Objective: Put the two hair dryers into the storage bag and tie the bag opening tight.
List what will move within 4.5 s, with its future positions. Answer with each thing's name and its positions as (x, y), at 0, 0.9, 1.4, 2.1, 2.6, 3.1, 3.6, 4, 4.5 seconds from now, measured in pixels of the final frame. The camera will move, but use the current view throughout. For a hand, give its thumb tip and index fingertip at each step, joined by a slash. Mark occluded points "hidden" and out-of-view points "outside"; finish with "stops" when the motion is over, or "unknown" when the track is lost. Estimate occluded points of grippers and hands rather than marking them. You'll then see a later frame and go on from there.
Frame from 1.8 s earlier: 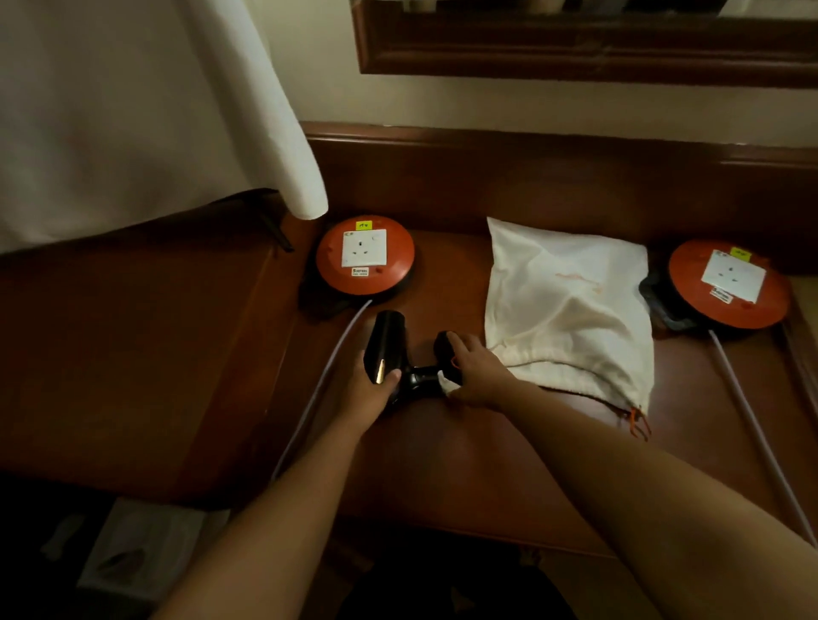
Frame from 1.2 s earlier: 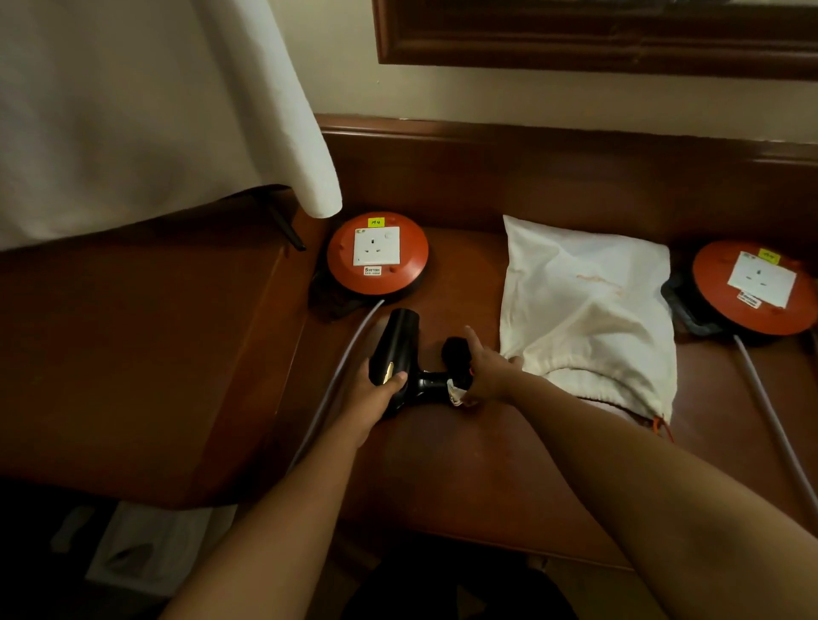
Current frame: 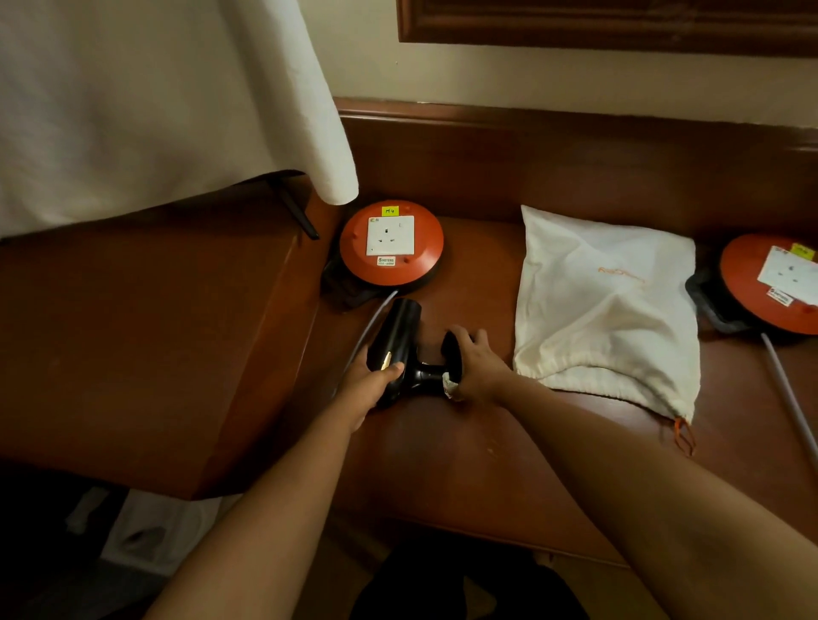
black hair dryer: (405, 360) (407, 357) (455, 312) (670, 337) (658, 414) (590, 417) (563, 356) (583, 338) (540, 355)
white cloth bag with orange drawstrings: (607, 311) (607, 311) (607, 311) (607, 311) (606, 307) (631, 307) (623, 296) (595, 294) (573, 306)
left hand: (406, 362)/(377, 344) (404, 364)/(378, 340) (449, 315)/(435, 276) (607, 312)/(607, 314) (542, 366)/(547, 344) (551, 301)/(554, 307) (521, 328)/(532, 337) (530, 363)/(529, 371) (510, 357)/(499, 319)
right hand: (445, 386)/(447, 327) (446, 389)/(453, 325) (507, 366)/(515, 283) (739, 436)/(744, 379) (742, 512)/(737, 453) (695, 478)/(669, 427) (635, 404)/(631, 362) (583, 370)/(589, 336) (529, 382)/(547, 353)

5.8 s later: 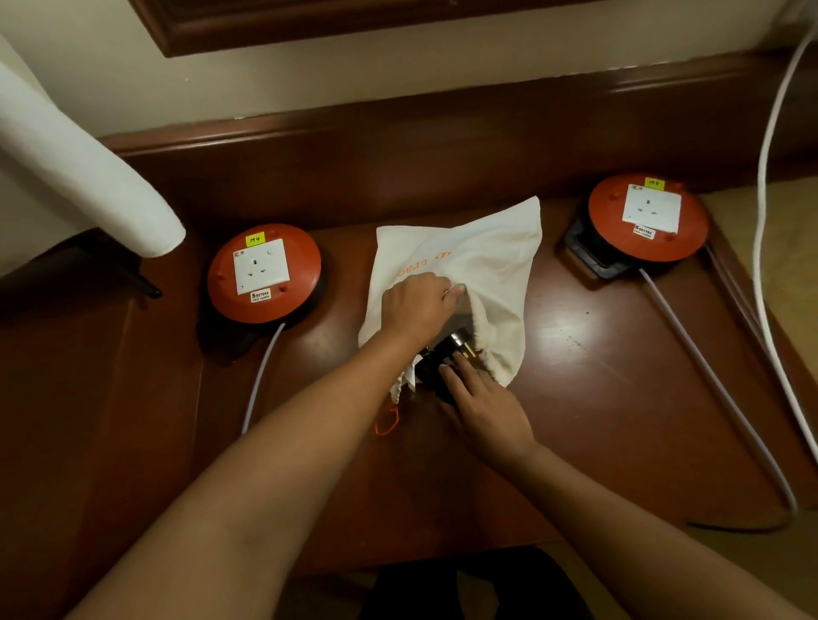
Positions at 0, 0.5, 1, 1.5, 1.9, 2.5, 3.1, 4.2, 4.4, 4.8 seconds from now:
black hair dryer: (441, 359) (454, 346) (447, 365) (441, 384) (441, 380) (439, 339) (502, 420) stops
white cloth bag with orange drawstrings: (463, 284) (452, 280) (448, 300) (439, 303) (439, 301) (424, 288) (427, 302) (479, 332) stops
left hand: (458, 280)/(442, 297) (407, 383)/(376, 337) (369, 414)/(373, 415) (353, 405)/(354, 406) (376, 412)/(349, 385) (435, 430)/(431, 389) (381, 385)/(333, 364) (383, 436)/(379, 450) (358, 459)/(357, 467) (407, 467)/(381, 430)
right hand: (440, 394)/(449, 369) (444, 347)/(455, 328) (462, 359)/(463, 368) (508, 382)/(508, 352) (433, 392)/(453, 373) (444, 360)/(451, 334) (474, 330)/(508, 322) (626, 415)/(617, 425) (653, 415)/(641, 417) (620, 433)/(624, 396)

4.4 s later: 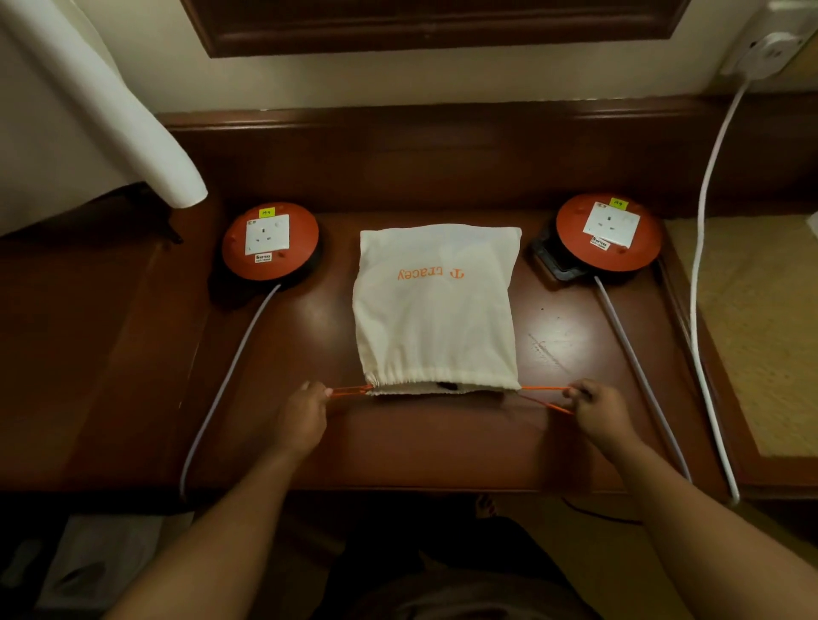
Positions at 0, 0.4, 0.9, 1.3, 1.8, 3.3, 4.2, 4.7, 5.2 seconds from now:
black hair dryer: (447, 385) (447, 385) (447, 385) (434, 323) (442, 293) hidden hidden hidden hidden
white cloth bag with orange drawstrings: (436, 308) (435, 311) (435, 310) (440, 278) (437, 260) (432, 306) (430, 299) (428, 315) (428, 312)
left hand: (320, 398)/(318, 405) (358, 410)/(343, 378) (376, 389)/(370, 392) (360, 320)/(361, 331) (294, 292)/(298, 305) (382, 387)/(381, 387) (282, 378)/(292, 369) (373, 403)/(365, 369) (388, 398)/(393, 394)
right hand: (575, 396)/(566, 397) (542, 405)/(553, 377) (514, 387)/(512, 391) (528, 306)/(528, 314) (601, 271)/(593, 276) (478, 381)/(477, 394) (560, 365)/(560, 373) (486, 406)/(485, 376) (470, 390)/(462, 394)

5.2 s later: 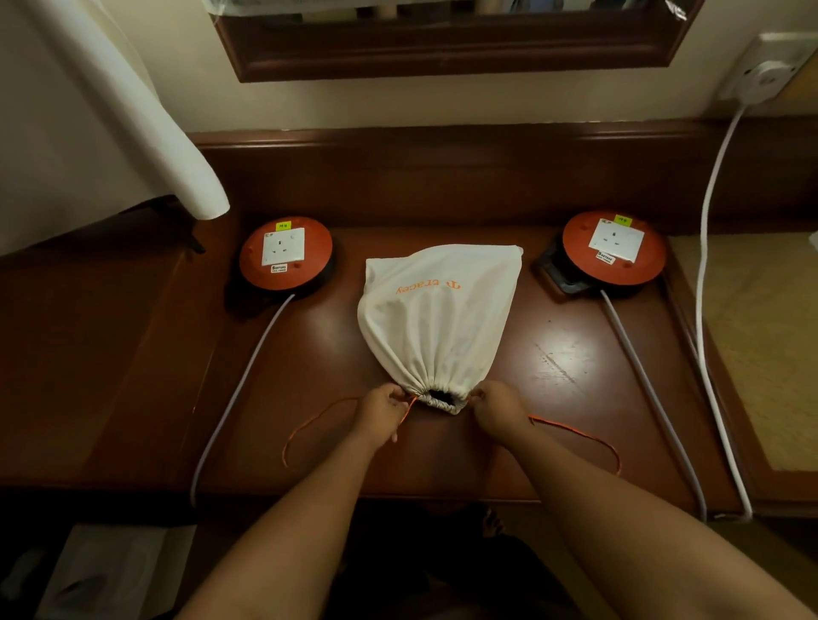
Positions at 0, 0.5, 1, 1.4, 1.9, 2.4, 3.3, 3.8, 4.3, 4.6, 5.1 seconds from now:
white cloth bag with orange drawstrings: (438, 321) (437, 318) (439, 313) (438, 309) (446, 307) (451, 310) (463, 307) (459, 306) (450, 306) (443, 302) (432, 265)
left hand: (399, 406)/(403, 403) (394, 392)/(397, 404) (376, 387)/(383, 397) (370, 377)/(376, 386) (337, 385)/(340, 381) (317, 395)/(324, 387) (393, 358)/(400, 351) (443, 223)/(444, 230) (390, 312)/(367, 320) (401, 304)/(378, 310) (395, 266)/(376, 260)
right hand: (479, 399)/(472, 403) (490, 396)/(485, 402) (514, 378)/(511, 386) (521, 373)/(511, 379) (539, 373)/(538, 382) (554, 377)/(559, 381) (561, 307)/(561, 304) (459, 226)/(457, 232) (504, 292)/(506, 291) (472, 280)/(482, 275) (460, 248)/(475, 245)

